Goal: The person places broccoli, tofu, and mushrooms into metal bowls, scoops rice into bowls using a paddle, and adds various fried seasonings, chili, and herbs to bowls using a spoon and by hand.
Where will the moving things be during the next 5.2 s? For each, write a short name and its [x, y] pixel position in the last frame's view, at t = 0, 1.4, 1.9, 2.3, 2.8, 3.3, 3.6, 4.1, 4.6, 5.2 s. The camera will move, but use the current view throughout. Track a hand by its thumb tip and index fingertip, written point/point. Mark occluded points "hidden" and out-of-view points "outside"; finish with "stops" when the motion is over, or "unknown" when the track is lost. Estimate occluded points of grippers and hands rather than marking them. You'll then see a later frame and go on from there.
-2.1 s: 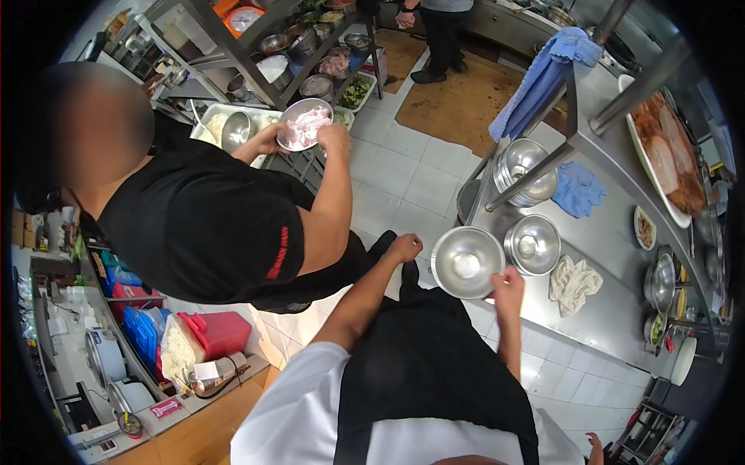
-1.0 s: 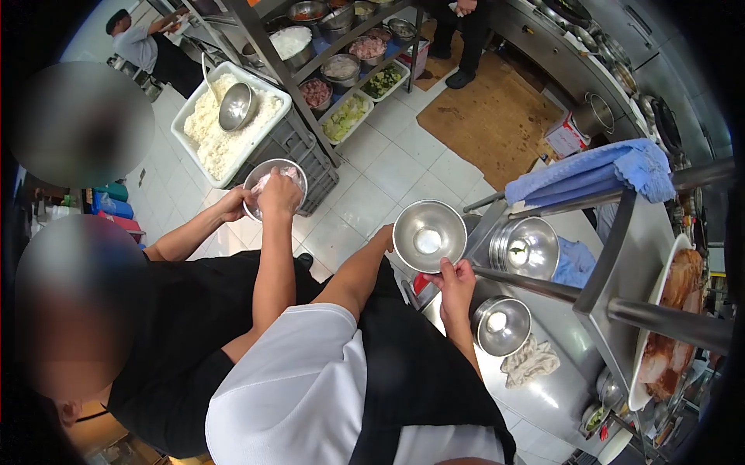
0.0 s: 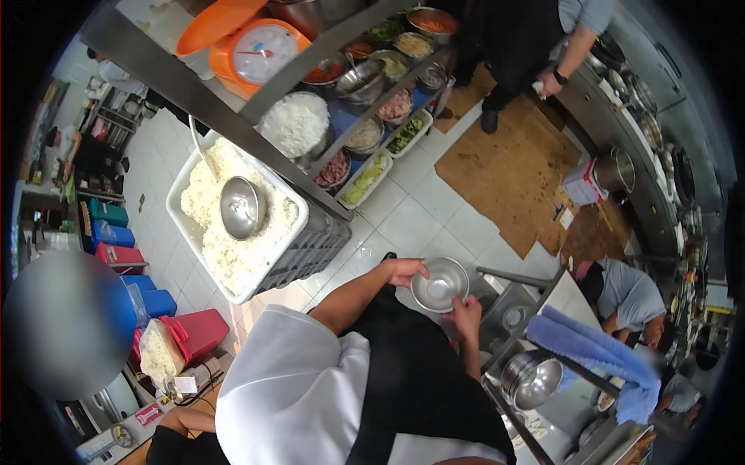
steel mixing bowl: [440, 285] [380, 14] [376, 11] [341, 59] [293, 167] [267, 266] [276, 370] outside [561, 414] [561, 407]
brown mushroom pieces: hidden outside outside [342, 83] [298, 192] [274, 274] [281, 367] outside [556, 414] [554, 410]
left hand: [428, 278]/[437, 273] [338, 28]/[343, 40] [340, 24]/[344, 34] [297, 82]/[308, 83] [255, 197]/[263, 173] [252, 287]/[246, 263] [284, 380]/[270, 375] outside [551, 417]/[557, 403] [501, 461]/[507, 454]
right hand: [456, 296]/[458, 301] outside outside outside outside [246, 243]/[235, 243] [264, 342]/[261, 336] outside [332, 430]/[332, 427] outside

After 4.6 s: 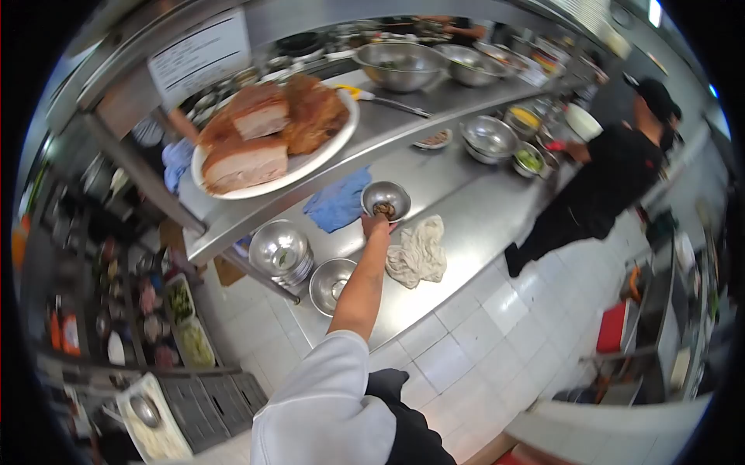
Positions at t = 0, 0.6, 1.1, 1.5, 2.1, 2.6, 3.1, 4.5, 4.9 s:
crumpled white cloth: [417, 252] [441, 254] [422, 246] [414, 255] stops
steel mixing bowl: [145, 410] [145, 410] [145, 410] [145, 410] [145, 410] [149, 411] [136, 450] [148, 444] [147, 444]
white plastic rice paddle: [123, 424] [123, 424] [123, 424] [123, 424] [123, 424] [123, 424] [123, 424] [151, 453] [157, 451]
left hand: [384, 216]/[371, 210] [451, 276]/[444, 268] [420, 250]/[406, 247] [367, 422]/[362, 418] outside [144, 420]/[144, 424] [140, 462]/[138, 461] [140, 442]/[141, 433] [139, 446]/[140, 435]
right hand: [417, 460]/[418, 459] [482, 308]/[483, 287] [440, 276]/[434, 260] [410, 341]/[418, 337] [340, 402]/[350, 403] [151, 403]/[145, 395] [127, 417]/[124, 414] [143, 451]/[143, 447] [145, 450]/[147, 447]

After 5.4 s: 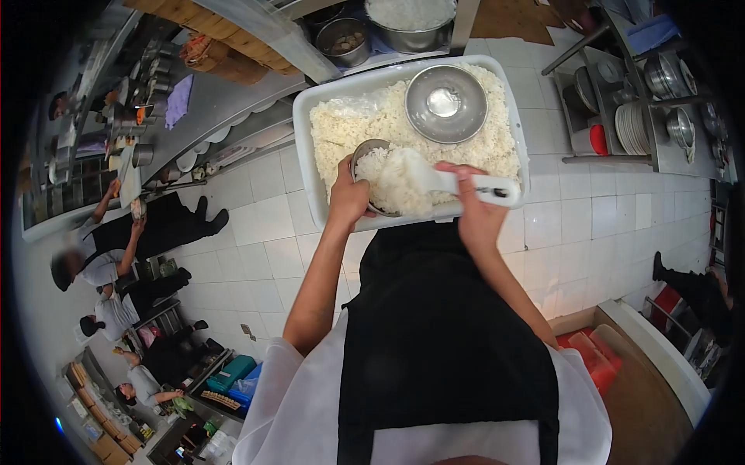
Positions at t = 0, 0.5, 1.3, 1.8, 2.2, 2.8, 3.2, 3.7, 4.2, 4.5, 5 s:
steel mixing bowl: [378, 178] [344, 154] outside hidden hidden hidden hidden [391, 130] [407, 198] [388, 198] [484, 281]
white plastic rice paddle: [460, 184] [472, 163] [589, 121] [531, 164] [534, 153] [540, 145] [535, 147] [571, 158] [450, 220] [496, 194] [489, 182]
left hand: [363, 183]/[354, 157] [342, 188]/[324, 163] [257, 10]/outside unknown
right hand: [459, 171]/[449, 168] [473, 162]/[468, 153] [644, 145]/[627, 131] [551, 155]/[540, 155] [551, 147]/[540, 143] [560, 132]/[546, 133] [564, 140]/[548, 138] [603, 188]/[600, 172] [462, 249]/[456, 238] [505, 220]/[500, 207] [544, 229]/[541, 213]

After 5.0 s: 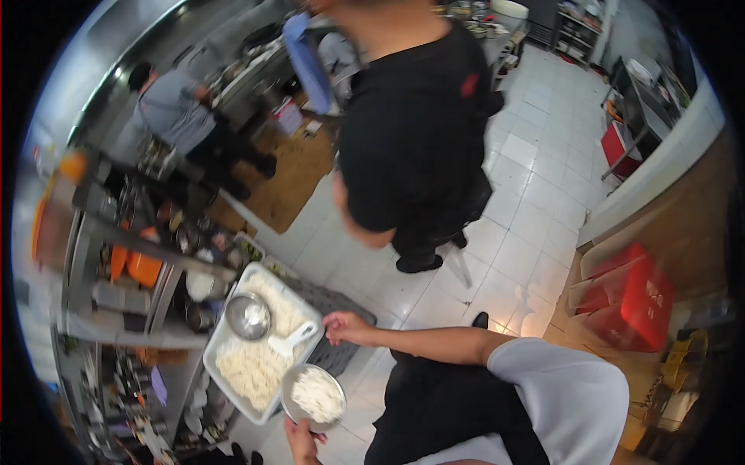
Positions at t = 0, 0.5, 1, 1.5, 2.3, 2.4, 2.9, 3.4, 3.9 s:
steel mixing bowl: [314, 398] [503, 270] [549, 163] [492, 73] [426, 63] stops
steel mixing bowl: hidden hidden [403, 91] [403, 91] [403, 91] [404, 92] [406, 92] [411, 85] [411, 71]
left hand: [305, 419]/[301, 404] [491, 282]/[489, 270] [535, 163]/[533, 157] [495, 77]/[488, 76] [417, 83]/[414, 88] [412, 82]/[408, 89] [415, 85]/[413, 88] [423, 80]/[419, 82] [411, 57]/[406, 58]
right hand: [327, 335]/[322, 326] [537, 246]/[532, 248] [599, 209]/[588, 212] [580, 198]/[576, 204] [558, 111]/[558, 116] [552, 115]/[553, 120] [534, 84]/[534, 88] [538, 84]/[539, 88] [513, 77]/[514, 80]

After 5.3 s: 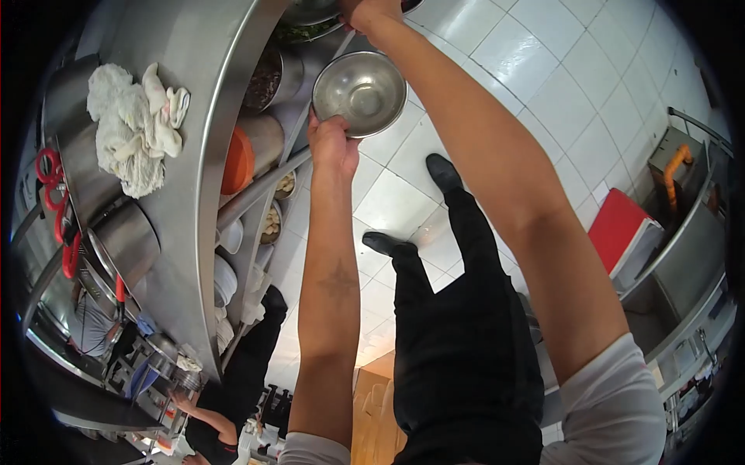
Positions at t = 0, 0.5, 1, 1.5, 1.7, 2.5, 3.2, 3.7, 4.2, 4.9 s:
steel mixing bowl: [360, 94] [375, 101] [378, 65] [376, 57] [371, 55] [374, 63] [374, 65] [440, 16] [440, 5] [432, 7]
handful of chopped green herbs: hidden hidden hidden hidden [369, 58] [374, 57] [410, 29] [438, 11] [440, 1] [427, 12]
left hand: [349, 124]/[327, 89] [346, 105]/[346, 93] [341, 82]/[342, 67] [339, 64]/[343, 52] [339, 63]/[340, 52] [341, 65]/[337, 56] [346, 65]/[353, 57] [403, 11]/[403, 4] [403, 2]/outside [392, 4]/outside
right hand: outside/[360, 7] [392, 42]/[407, 43] [305, 1]/outside [321, 14]/[322, 9] [361, 44]/[355, 41] [327, 10]/[324, 9] outside outside unknown

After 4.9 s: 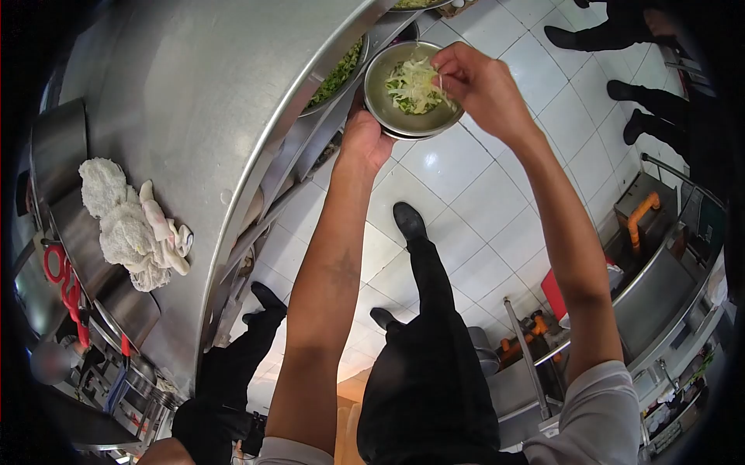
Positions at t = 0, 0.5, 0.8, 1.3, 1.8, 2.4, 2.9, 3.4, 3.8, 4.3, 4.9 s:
steel mixing bowl: [414, 90] [376, 131] [357, 179] [331, 188] hidden hidden hidden hidden hidden hidden hidden
steel mixing bowl: hidden hidden [338, 215] [312, 221] [294, 199] [299, 194] [293, 204] [297, 203] [286, 233] [285, 378] [211, 382]
handful of pale shredded vegetables: [419, 81] [374, 129] [354, 170] hidden hidden hidden hidden hidden hidden hidden hidden
handful of chopped brown bits: hidden hidden hidden hidden hidden [294, 197] [287, 205] [291, 203] [281, 232] [285, 378] [209, 381]
left hand: [375, 90]/[382, 78] [355, 131]/[360, 118] [325, 192]/[318, 173] [289, 230]/[284, 219] [289, 223]/[288, 204] [285, 220]/[270, 199] [279, 228]/[265, 205] [284, 223]/[267, 200] [276, 251]/[265, 226] [294, 371]/[277, 351] [218, 391]/[218, 377]
right hand: [444, 80]/[438, 75] [384, 116]/[384, 103] [383, 157]/[384, 145] [333, 193]/[335, 186] [231, 151]/[230, 135] [240, 149]/[240, 127] [236, 172]/[233, 148] [222, 150]/[213, 131] [270, 241]/[262, 234] [262, 384]/[241, 367] [197, 383]/[198, 373]

